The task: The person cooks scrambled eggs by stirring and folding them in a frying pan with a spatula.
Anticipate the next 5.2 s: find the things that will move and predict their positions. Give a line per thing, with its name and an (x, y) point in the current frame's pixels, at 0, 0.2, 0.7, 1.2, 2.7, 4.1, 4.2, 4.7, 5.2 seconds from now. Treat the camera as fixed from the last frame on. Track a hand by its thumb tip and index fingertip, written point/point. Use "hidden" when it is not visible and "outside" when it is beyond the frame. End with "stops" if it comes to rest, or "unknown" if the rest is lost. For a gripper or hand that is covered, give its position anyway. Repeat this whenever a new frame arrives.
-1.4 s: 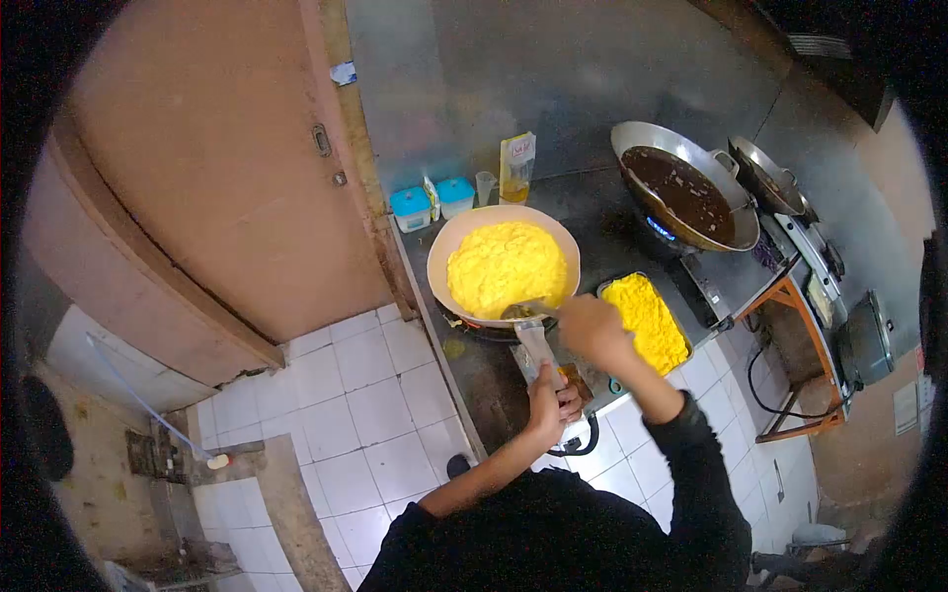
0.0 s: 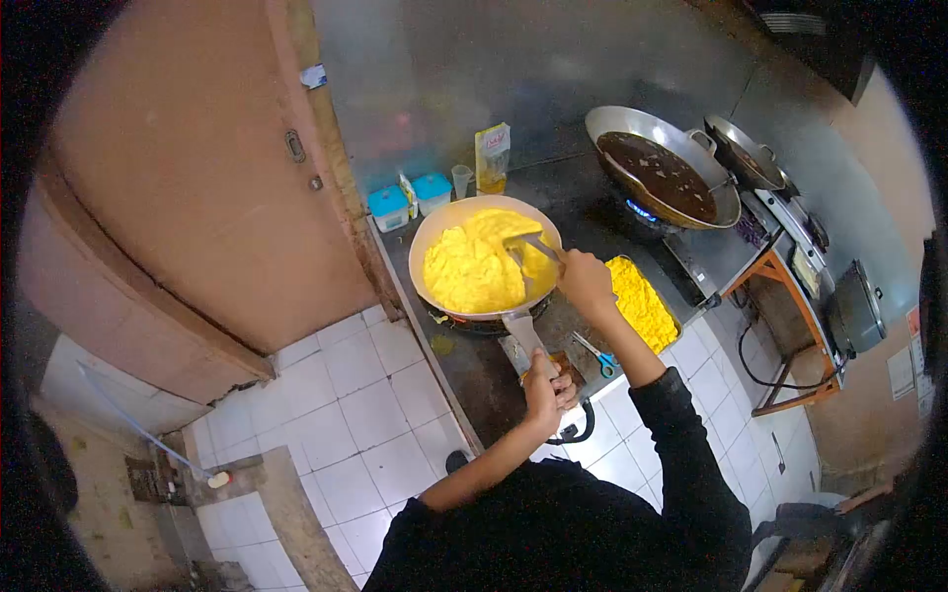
gray spatula: (541, 246) (529, 216) (565, 262) (533, 235) (493, 247) (481, 218) (472, 226) (526, 268) (548, 264)
right hand: (565, 265)/(567, 263) (550, 245)/(548, 240) (585, 264)/(589, 260) (556, 260)/(550, 239) (512, 257)/(516, 254) (512, 214)/(514, 214) (502, 214)/(502, 215) (555, 273)/(556, 267) (585, 252)/(592, 246)

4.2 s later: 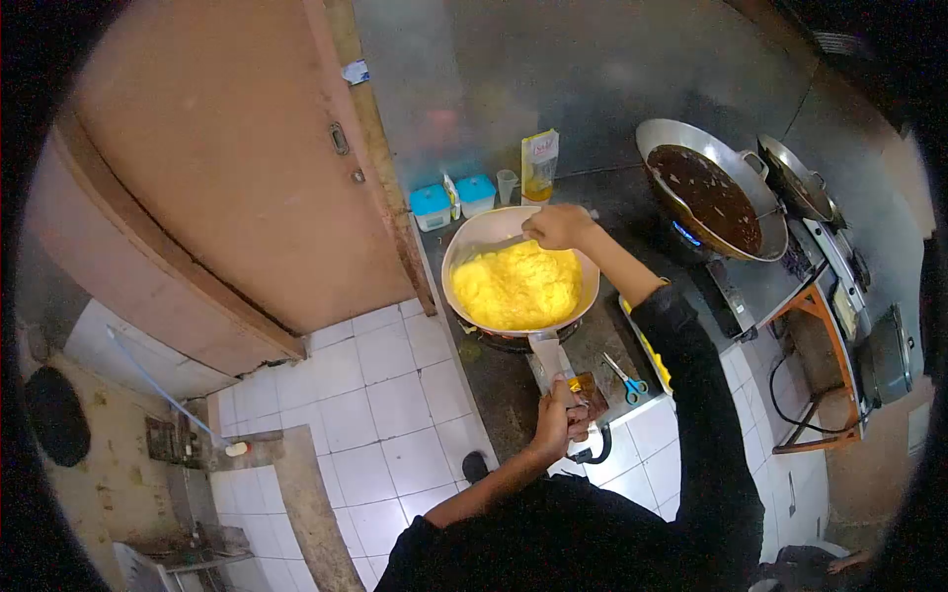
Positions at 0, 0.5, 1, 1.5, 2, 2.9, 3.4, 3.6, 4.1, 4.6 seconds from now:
gray spatula: (508, 241) (557, 294) (578, 293) (521, 269) (529, 293) (502, 240) (536, 257) (566, 287) (572, 276) (535, 255)
right hand: (539, 231)/(540, 232) (586, 301)/(588, 295) (618, 286)/(627, 279) (546, 301)/(548, 294) (567, 298)/(572, 293) (527, 233)/(521, 230) (561, 243)/(558, 228) (592, 279)/(591, 268) (610, 283)/(619, 282) (555, 297)/(559, 288)

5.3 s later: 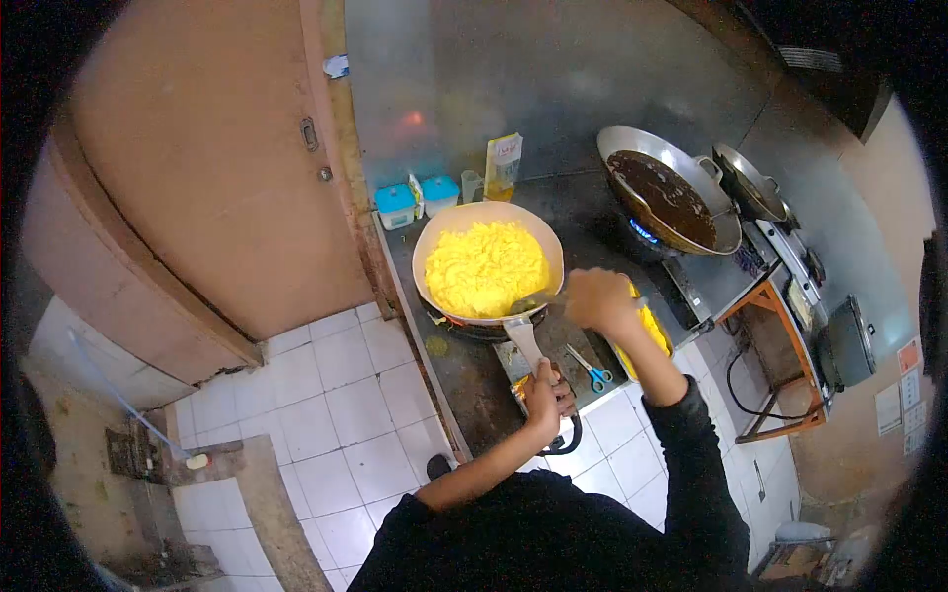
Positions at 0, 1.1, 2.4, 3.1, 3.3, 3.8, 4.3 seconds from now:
gray spatula: (548, 299) (545, 290) (500, 285) (533, 279) (493, 305) (489, 242) (550, 304)
right hand: (577, 298)/(584, 293) (562, 299)/(572, 295) (529, 306)/(534, 300) (572, 290)/(572, 282) (522, 319)/(523, 310) (509, 261)/(510, 255) (575, 299)/(579, 294)

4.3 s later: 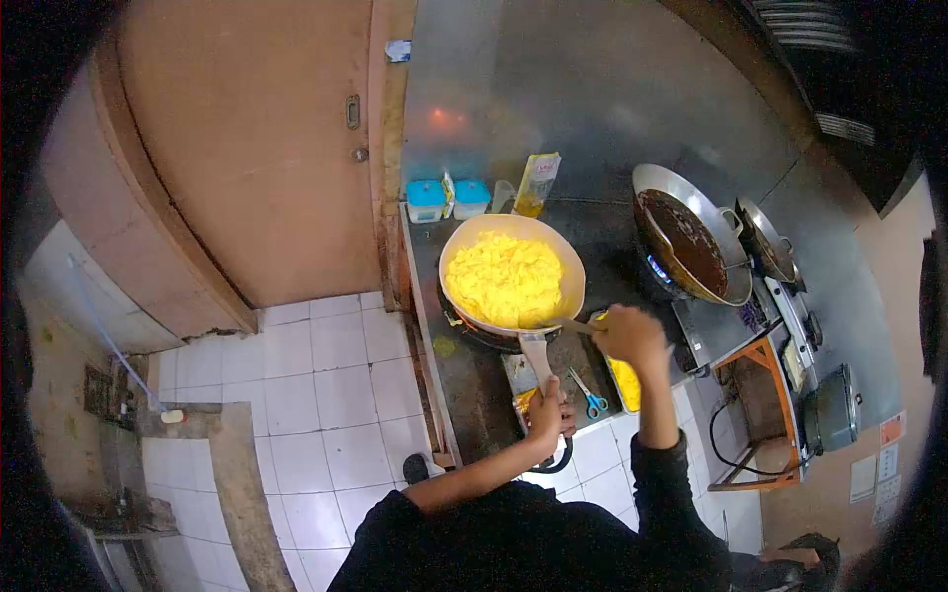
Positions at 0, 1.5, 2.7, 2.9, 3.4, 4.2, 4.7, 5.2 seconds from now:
gray spatula: (573, 326) (562, 258) (544, 254) (534, 238) (555, 253) (567, 253) (506, 244) (549, 287)
right hand: (599, 324)/(602, 320) (585, 288)/(590, 287) (580, 275)/(570, 253) (570, 238)/(545, 228) (599, 244)/(578, 236) (599, 273)/(594, 266) (532, 233)/(529, 232) (583, 286)/(584, 283)

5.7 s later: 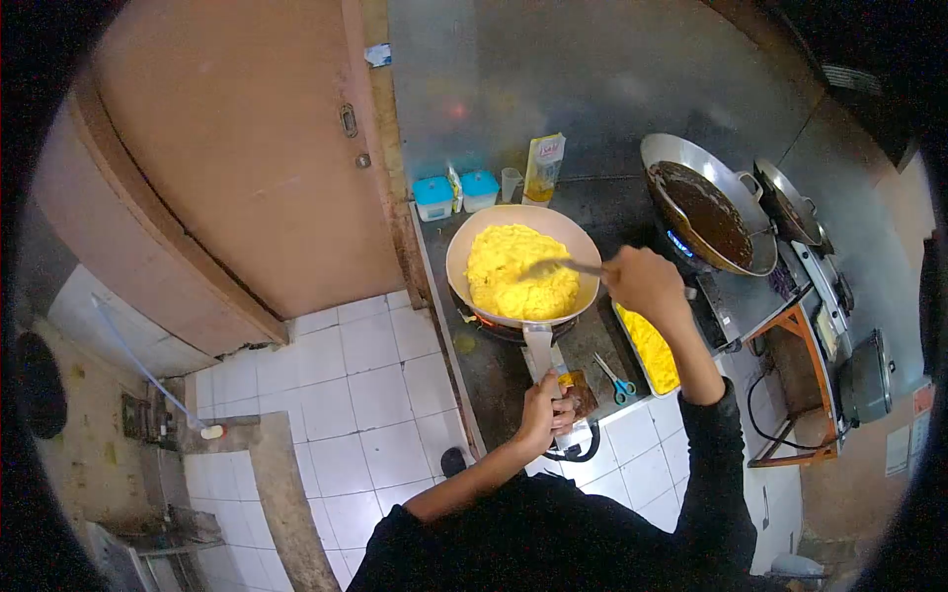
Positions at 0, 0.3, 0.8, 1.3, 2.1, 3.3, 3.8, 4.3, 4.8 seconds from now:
gray spatula: (567, 265) (541, 286) (533, 264) (522, 306) (553, 283) (573, 270) (567, 243) (560, 258) (575, 248)
right hand: (615, 277)/(622, 273) (566, 319)/(569, 313) (553, 279)/(560, 277) (551, 333)/(554, 329) (589, 301)/(589, 293) (616, 297)/(608, 282) (600, 255)/(588, 241) (618, 270)/(592, 244) (591, 270)/(596, 267)

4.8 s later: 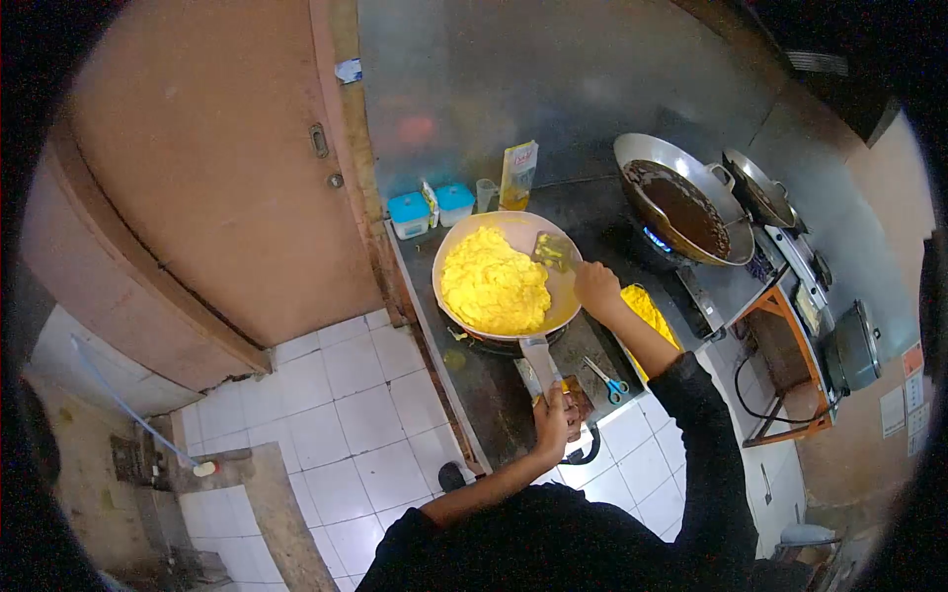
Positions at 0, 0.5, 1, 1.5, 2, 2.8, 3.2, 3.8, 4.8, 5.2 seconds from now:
gray spatula: (561, 256) (531, 255) (570, 266) (569, 288) (518, 312) (539, 267) (564, 261) (491, 237) (570, 256) (539, 305)
left hand: (557, 383)/(566, 402) (524, 384)/(531, 405) (528, 384)/(535, 406) (539, 384)/(550, 404) (546, 385)/(555, 402) (546, 386)/(553, 402) (556, 381)/(571, 400) (532, 379)/(539, 404) (549, 382)/(562, 400) (573, 380)/(582, 398)
right hand: (579, 277)/(584, 273) (554, 254)/(555, 258) (631, 301)/(611, 263) (583, 295)/(585, 287) (569, 355)/(555, 322) (576, 298)/(579, 298) (574, 282)/(583, 288) (524, 227)/(519, 223) (620, 268)/(625, 271) (567, 334)/(564, 322)

